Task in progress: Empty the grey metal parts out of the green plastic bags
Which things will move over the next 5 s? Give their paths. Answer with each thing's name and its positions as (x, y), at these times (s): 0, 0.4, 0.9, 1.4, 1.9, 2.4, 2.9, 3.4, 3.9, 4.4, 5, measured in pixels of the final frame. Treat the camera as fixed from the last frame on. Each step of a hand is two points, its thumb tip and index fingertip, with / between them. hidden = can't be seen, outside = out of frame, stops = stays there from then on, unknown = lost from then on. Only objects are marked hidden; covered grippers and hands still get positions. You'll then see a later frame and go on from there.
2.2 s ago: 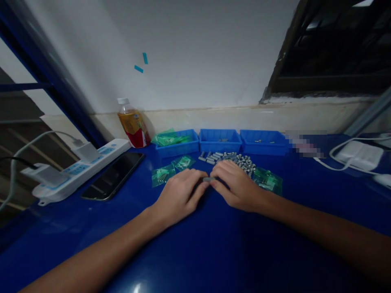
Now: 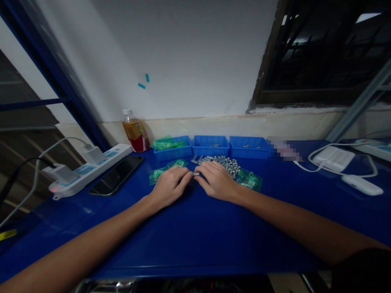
left hand: (192, 174)/(189, 181) (192, 178)/(194, 172) (192, 177)/(193, 174) (192, 175)/(190, 180) (192, 179)/(193, 176) (192, 177)/(191, 178) (192, 178)/(193, 175) (193, 180)/(194, 174) (192, 176)/(190, 179) (191, 176)/(192, 176) (192, 179)/(193, 175)

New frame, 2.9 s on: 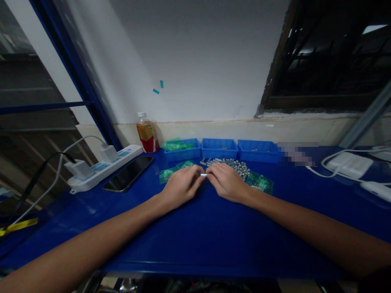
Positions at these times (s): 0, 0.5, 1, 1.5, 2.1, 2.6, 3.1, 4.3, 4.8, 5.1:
small grey metal cylinder: (203, 175) (204, 175) (207, 175) (207, 175) (204, 174) (205, 175) (206, 176) (234, 148) (235, 147) hidden
left hand: (203, 179)/(203, 176) (204, 180)/(204, 174) (203, 176)/(200, 180) (202, 176)/(202, 177) (203, 179)/(204, 176) (204, 178)/(202, 176) (202, 176)/(201, 179) (186, 179)/(184, 173) (188, 181)/(189, 175) (191, 182)/(192, 175)
right hand: (208, 177)/(207, 177) (207, 177)/(207, 177) (207, 180)/(207, 178) (206, 180)/(206, 175) (208, 177)/(208, 179) (207, 178)/(207, 178) (205, 181)/(205, 176) (231, 149)/(234, 150) (234, 149)/(234, 149) (226, 153)/(227, 153)

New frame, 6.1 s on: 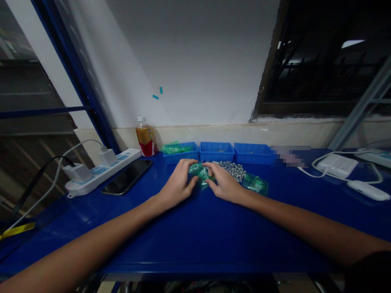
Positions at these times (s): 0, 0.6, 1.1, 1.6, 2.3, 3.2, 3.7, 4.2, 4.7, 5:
larger green plastic bag: (201, 177) (194, 159) (204, 159) (188, 142) (178, 145) stops
small green plastic bag: (195, 167) (195, 167) (195, 167) (195, 167) (195, 167) (202, 177) (198, 170) (182, 129) (186, 147) hidden
left hand: (198, 177)/(198, 164) (194, 169)/(191, 175) (197, 176)/(203, 175) (182, 148)/(178, 148) (170, 145)/(171, 140) (189, 182)/(205, 177) (195, 164)/(197, 176) (180, 130)/(180, 127) (182, 146)/(183, 145) (195, 151)/(197, 149)
right hand: (207, 180)/(201, 166) (204, 180)/(203, 174) (210, 169)/(207, 175) (210, 178)/(200, 169) (203, 188)/(198, 180) (201, 165)/(201, 168) (208, 172)/(200, 175) (196, 187)/(192, 183) (194, 189)/(194, 187) (206, 179)/(206, 174)

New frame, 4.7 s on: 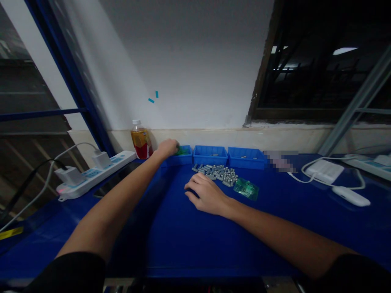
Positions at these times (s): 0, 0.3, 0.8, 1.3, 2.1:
small grey metal cylinder: hidden hidden hidden (201, 176) (220, 158)
left hand: (176, 150)/(178, 148) (189, 156)/(191, 153) (196, 178)/(195, 178) (199, 179)/(199, 176) (198, 181)/(201, 177)
right hand: (186, 194)/(185, 192) (198, 184)/(198, 178) (203, 183)/(203, 173) (203, 177)/(203, 179) (223, 158)/(223, 159)

